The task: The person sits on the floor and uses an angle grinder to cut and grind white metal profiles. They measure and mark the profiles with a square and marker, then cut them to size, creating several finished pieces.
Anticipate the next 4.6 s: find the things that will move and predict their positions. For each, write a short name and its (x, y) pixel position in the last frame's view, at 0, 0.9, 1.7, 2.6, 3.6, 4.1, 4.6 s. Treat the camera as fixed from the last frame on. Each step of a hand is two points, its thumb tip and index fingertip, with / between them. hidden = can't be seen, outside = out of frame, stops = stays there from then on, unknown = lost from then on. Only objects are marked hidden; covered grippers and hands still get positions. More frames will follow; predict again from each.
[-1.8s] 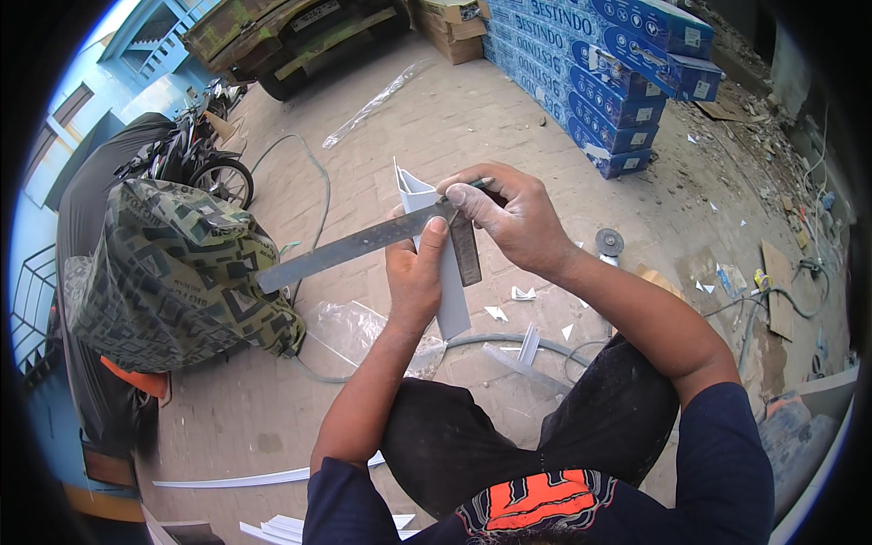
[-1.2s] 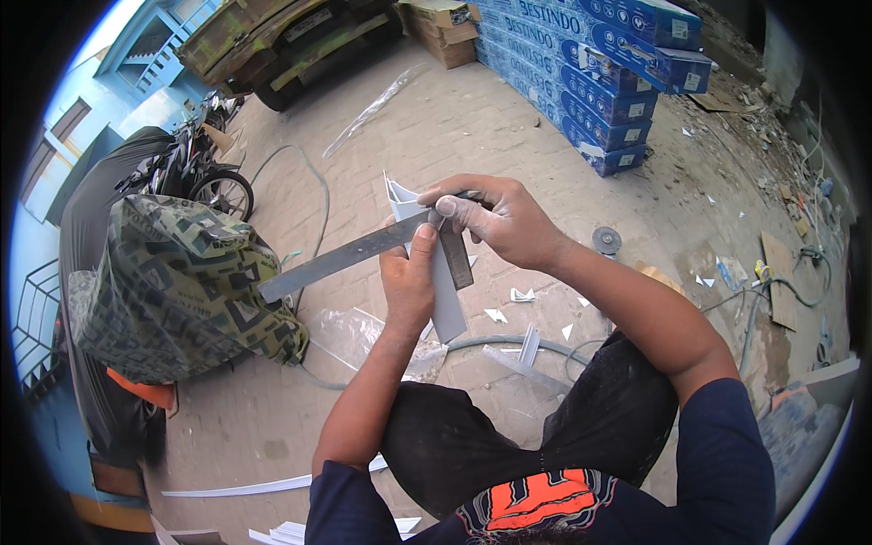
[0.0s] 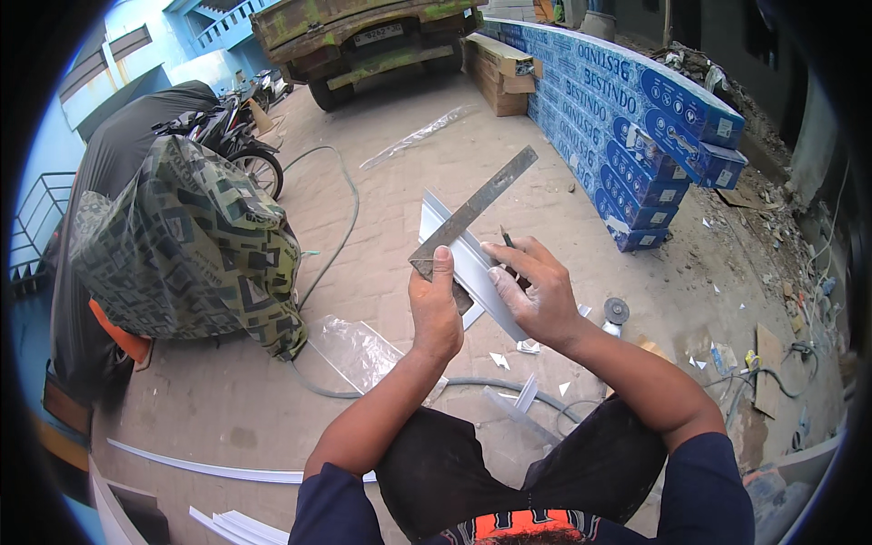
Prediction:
steel try square: (470, 211) (545, 241) (536, 243) (540, 247) (538, 246) (496, 251) (496, 256)
white mitred profile length: (477, 270) (539, 226) (535, 221) (531, 226) (529, 225) (491, 276) (499, 271)
dark marking pencil: (512, 249) hidden hidden hidden hidden (530, 240) (530, 252)
left hand: (440, 245)/(451, 243) (527, 264)/(511, 232) (518, 259)/(510, 243) (516, 255)/(505, 243) (514, 257)/(508, 249) (481, 263)/(481, 251) (492, 265)/(489, 249)
right hand: (496, 281)/(490, 246) (515, 293)/(511, 281) (513, 298)/(511, 279) (518, 309)/(512, 288) (515, 309)/(511, 292) (520, 243)/(515, 228) (520, 256)/(517, 244)

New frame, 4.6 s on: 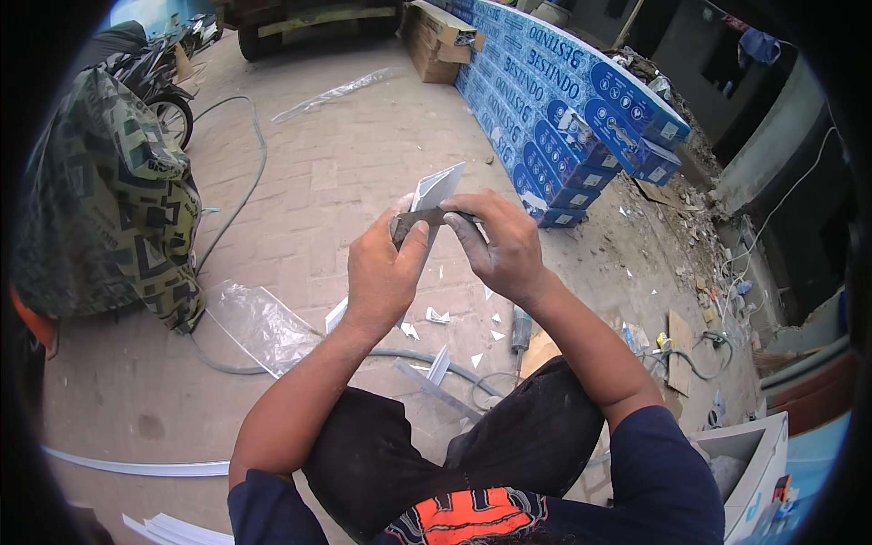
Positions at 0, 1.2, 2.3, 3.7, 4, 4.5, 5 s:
steel try square: (425, 218) (435, 245) (438, 390) stops
white mitred profile length: (426, 234) (407, 271) (342, 360) (437, 330) (437, 329) (437, 329) (441, 336)
dark marking pencil: (466, 215) (495, 184) hidden hidden hidden hidden hidden
teal angle grinder: (520, 327) (520, 327) (520, 327) (525, 308) (537, 301) (511, 318) (497, 317)
left hand: (420, 227)/(416, 210) (410, 245)/(407, 246) (312, 336)/(329, 338) (412, 321)/(406, 324) (506, 373)/(495, 352) (502, 373)/(488, 359) (409, 327)/(398, 328)
right hand: (454, 219)/(452, 206) (486, 192)/(480, 183) unknown

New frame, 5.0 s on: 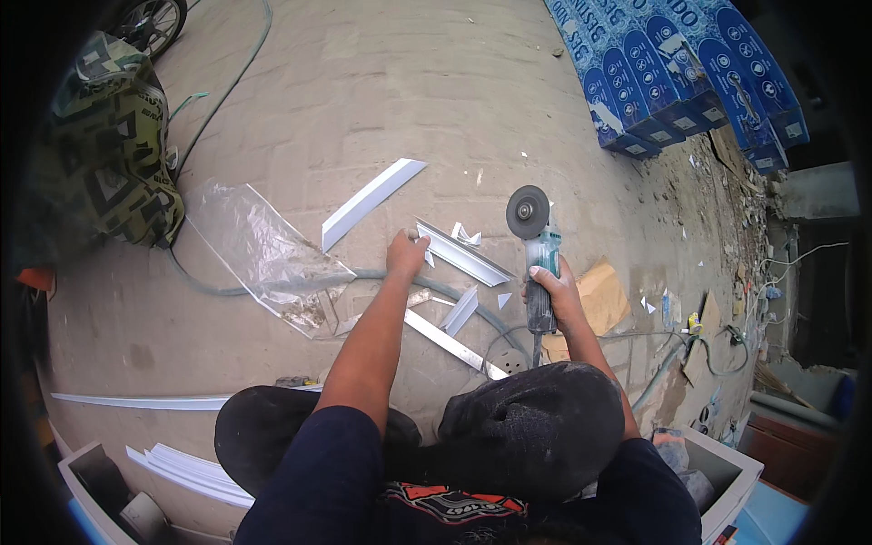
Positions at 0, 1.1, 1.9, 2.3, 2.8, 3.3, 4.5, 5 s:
white mitred profile length: (463, 256) (441, 249) stops
teal angle grinder: (540, 259) (481, 260) (475, 256) (474, 257) (474, 255) stops
left hand: (425, 238)/(411, 237) (421, 245)/(422, 253) stops
right hand: (535, 266)/(539, 256) (477, 278)/(490, 253) stops

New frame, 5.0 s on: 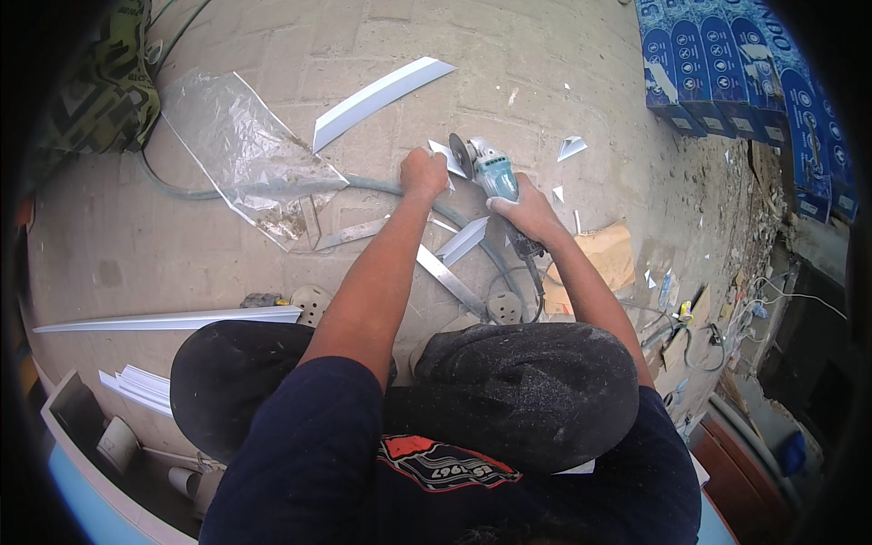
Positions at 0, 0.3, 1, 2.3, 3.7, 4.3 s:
white mitred profile length: (452, 162) (450, 161) (452, 163) (397, 149) stops
teal angle grinder: (495, 177) (493, 178) (494, 181) (532, 181) (705, 153) (565, 114)
small white profile offcut: hidden hidden hidden (396, 135) outside (377, 9)
left hand: (438, 158)/(429, 163) (436, 157)/(427, 161) (438, 156)/(427, 161) (394, 135)/(393, 130) outside outside
right hand: (493, 204)/(510, 181) (492, 205)/(510, 182) (491, 207)/(512, 185) (517, 198)/(535, 181) (679, 210)/(702, 125) (543, 183)/(583, 96)

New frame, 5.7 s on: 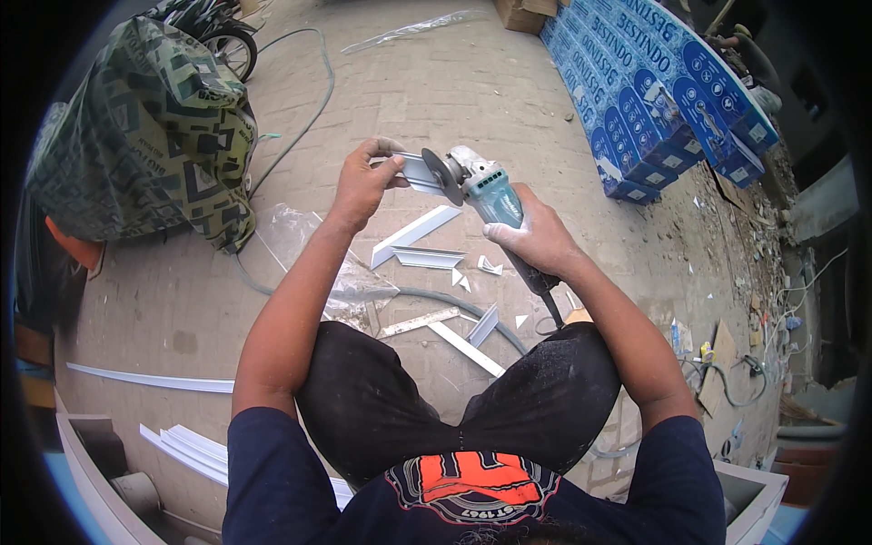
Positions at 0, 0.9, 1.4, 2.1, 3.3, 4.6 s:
teal angle grinder: (493, 199) (494, 201) (494, 200) (512, 185) (536, 175) (508, 188)
small white profile offcut: (416, 172) (421, 177) (423, 178) (409, 179) (480, 219) (412, 192)
left hand: (402, 157)/(403, 152) (408, 162)/(407, 158) (409, 163)/(409, 160) (391, 167)/(393, 160) (487, 223)/(483, 213) (418, 185)/(418, 191)
right hand: (492, 231)/(504, 195) (493, 230)/(506, 198) (489, 231)/(507, 199) (506, 216)/(522, 183) (532, 176)/(526, 173) (500, 206)/(510, 191)

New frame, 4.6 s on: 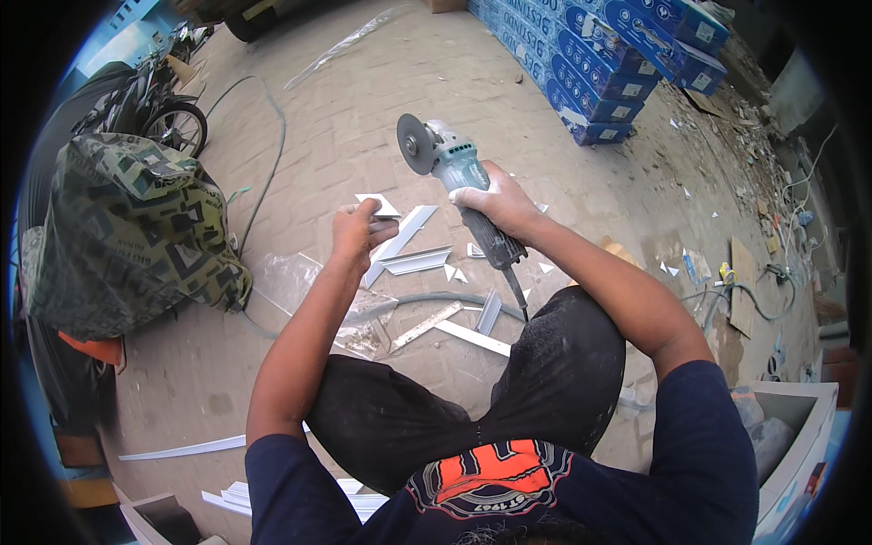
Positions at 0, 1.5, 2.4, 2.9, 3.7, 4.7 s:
teal angle grinder: (461, 174) (528, 170) (506, 178) (518, 172) (501, 173) (473, 178)
small white profile offcut: (377, 206) hidden hidden (405, 344) stops
short white profile piece: hidden (340, 502) (273, 390) (285, 310) (305, 283) (320, 259)
left hand: (376, 199)/(380, 204) (332, 455)/(324, 467) (273, 376)/(260, 383) (289, 307)/(266, 292) (291, 276)/(291, 267) (316, 254)/(313, 243)
right hand: (455, 196)/(466, 176) (535, 162)/(531, 177) (497, 179)/(501, 176) (509, 180)/(513, 170) (494, 183)/(498, 170) (466, 204)/(481, 173)

